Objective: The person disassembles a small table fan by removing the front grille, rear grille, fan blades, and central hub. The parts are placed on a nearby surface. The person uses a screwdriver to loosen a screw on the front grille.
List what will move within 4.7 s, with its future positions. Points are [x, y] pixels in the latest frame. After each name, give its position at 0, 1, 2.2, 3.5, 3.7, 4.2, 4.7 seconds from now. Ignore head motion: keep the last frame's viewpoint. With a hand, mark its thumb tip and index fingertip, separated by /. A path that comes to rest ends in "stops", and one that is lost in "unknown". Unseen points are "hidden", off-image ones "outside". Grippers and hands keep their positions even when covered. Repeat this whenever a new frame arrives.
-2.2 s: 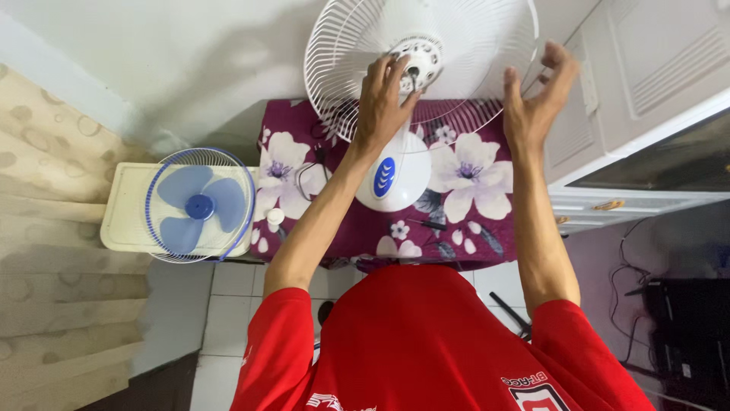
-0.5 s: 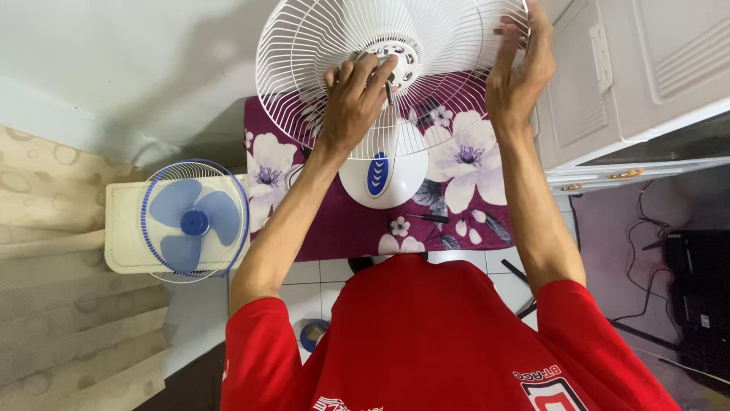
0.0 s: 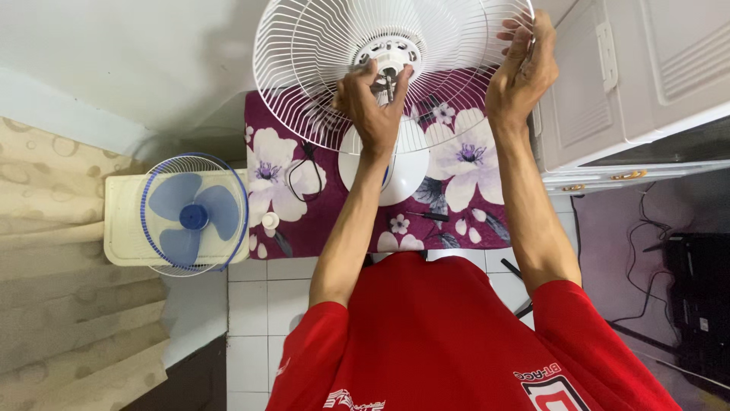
left hand: [412, 74]/[379, 65] [394, 92]/[384, 63] [400, 110]/[384, 92] [386, 96]/[375, 65] [377, 91]/[381, 63] [374, 103]/[374, 68] [378, 104]/[382, 76]
right hand: [521, 30]/[530, 7] [529, 30]/[537, 5] [530, 27]/[535, 6] [463, 91]/[474, 65] [406, 105]/[411, 72] [412, 96]/[421, 59] [414, 92]/[411, 61]

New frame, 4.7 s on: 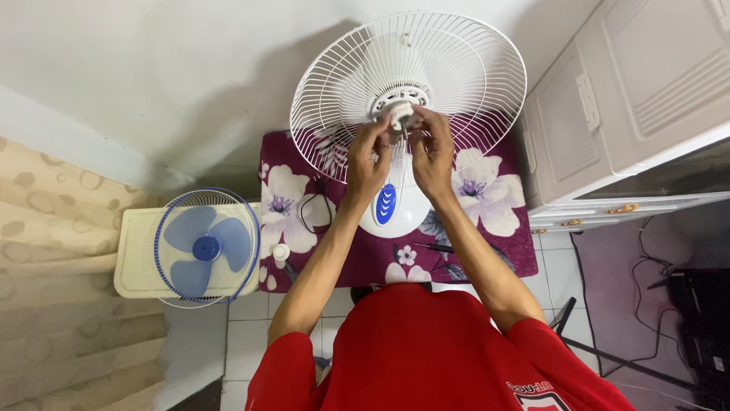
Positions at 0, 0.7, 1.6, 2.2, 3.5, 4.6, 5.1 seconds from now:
white plastic locking ring nut: [400, 116] [399, 136] [381, 159] [295, 260] [283, 262] hidden hidden
left hand: [384, 142]/[387, 118] [391, 152]/[383, 128] [373, 170]/[367, 152] [289, 266]/[285, 254] [287, 268]/[274, 259] [295, 278]/[272, 246] [348, 169]/[312, 132]
right hand: [416, 132]/[413, 106] [402, 160]/[415, 127] [387, 171]/[393, 150] [295, 278]/[291, 250] [290, 251]/[292, 247] [337, 266]/[340, 239] [453, 194]/[467, 169]

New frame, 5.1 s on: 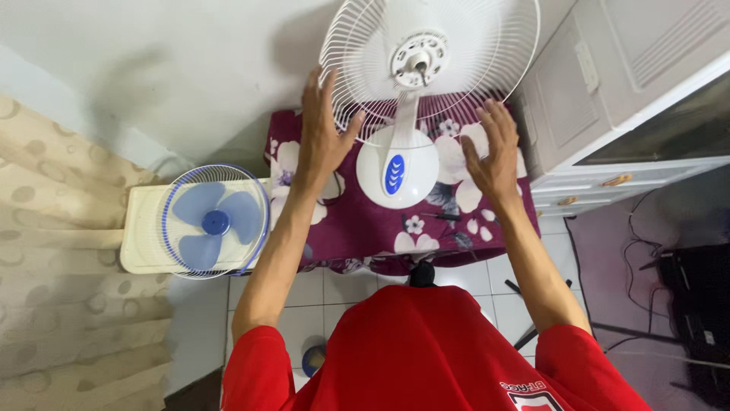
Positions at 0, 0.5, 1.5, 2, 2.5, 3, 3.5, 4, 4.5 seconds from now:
white wire rear fan grille: [425, 51] [425, 51] [436, 62] [304, 122] [220, 232] [192, 244] [187, 228] [186, 224] [180, 227]
left hand: [363, 111]/[330, 69] [330, 84]/[287, 56] [329, 93]/[302, 66] [212, 185]/[171, 177] [184, 304]/[154, 304] [176, 306]/[150, 297] [172, 276]/[155, 274] [177, 273]/[160, 273] [185, 259]/[163, 252]
right hand: [464, 139]/[479, 110] [518, 96]/[543, 68] [545, 79]/[549, 59] [406, 144]/[429, 103] [313, 226]/[315, 191] [269, 229]/[267, 207] [249, 217]/[248, 199] [246, 216]/[248, 201] [254, 216]/[256, 201]

